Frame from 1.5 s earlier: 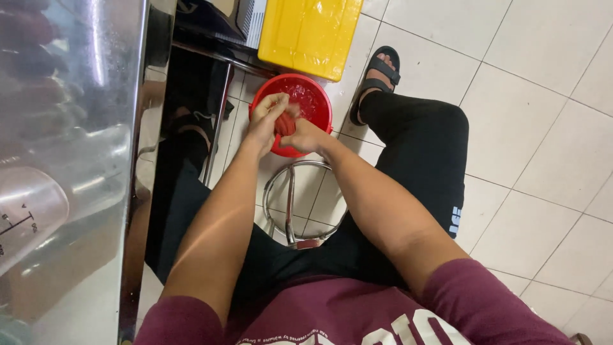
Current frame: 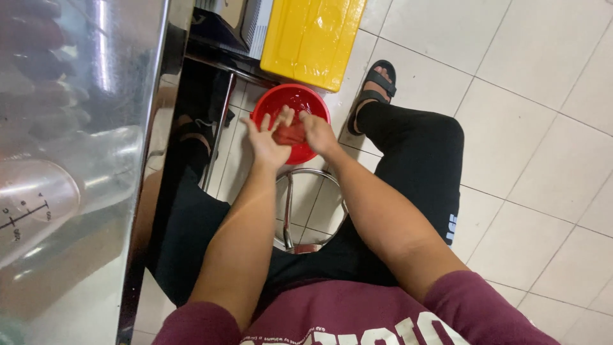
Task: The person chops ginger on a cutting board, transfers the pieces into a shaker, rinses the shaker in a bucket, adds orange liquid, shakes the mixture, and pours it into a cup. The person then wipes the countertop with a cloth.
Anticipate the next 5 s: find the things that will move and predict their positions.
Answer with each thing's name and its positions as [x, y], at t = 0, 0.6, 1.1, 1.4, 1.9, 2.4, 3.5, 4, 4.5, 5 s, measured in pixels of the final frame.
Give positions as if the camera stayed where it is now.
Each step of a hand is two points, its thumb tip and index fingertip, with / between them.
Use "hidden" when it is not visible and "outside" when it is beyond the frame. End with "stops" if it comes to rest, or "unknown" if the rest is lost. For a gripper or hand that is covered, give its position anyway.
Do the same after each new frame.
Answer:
dark red cloth: [290, 132] [314, 121] [330, 144] [328, 170] [321, 197] [298, 258] outside outside outside outside
left hand: [240, 115]/[265, 115] [239, 129]/[291, 120] [229, 171]/[281, 153] [256, 189]/[266, 175] [234, 215]/[238, 203] [206, 236]/[209, 212] [157, 277]/[158, 268] [145, 329]/[162, 297] outside outside
right hand: [300, 113]/[295, 127] [315, 107]/[324, 108] [328, 132]/[338, 133] [332, 154]/[341, 150] [327, 180]/[336, 176] [312, 230]/[321, 221] [120, 311]/[113, 280] outside [42, 342]/outside outside

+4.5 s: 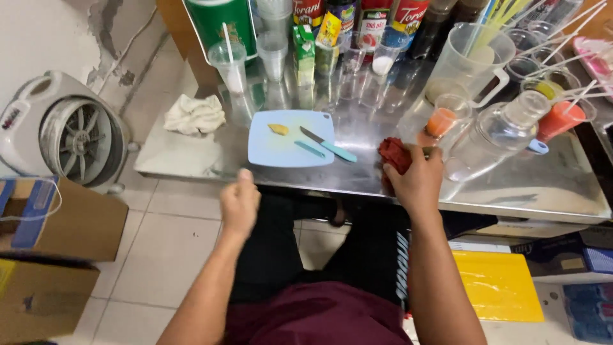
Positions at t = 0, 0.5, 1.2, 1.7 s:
dark red cloth: [395, 156] [363, 100] [363, 92] [351, 83]
left hand: [246, 174]/[256, 208] [266, 144]/[241, 104] [199, 114]/[197, 106] [213, 128]/[198, 105]
right hand: [389, 166]/[407, 147] [368, 111]/[374, 97] [365, 97]/[375, 89] [349, 127]/[357, 114]

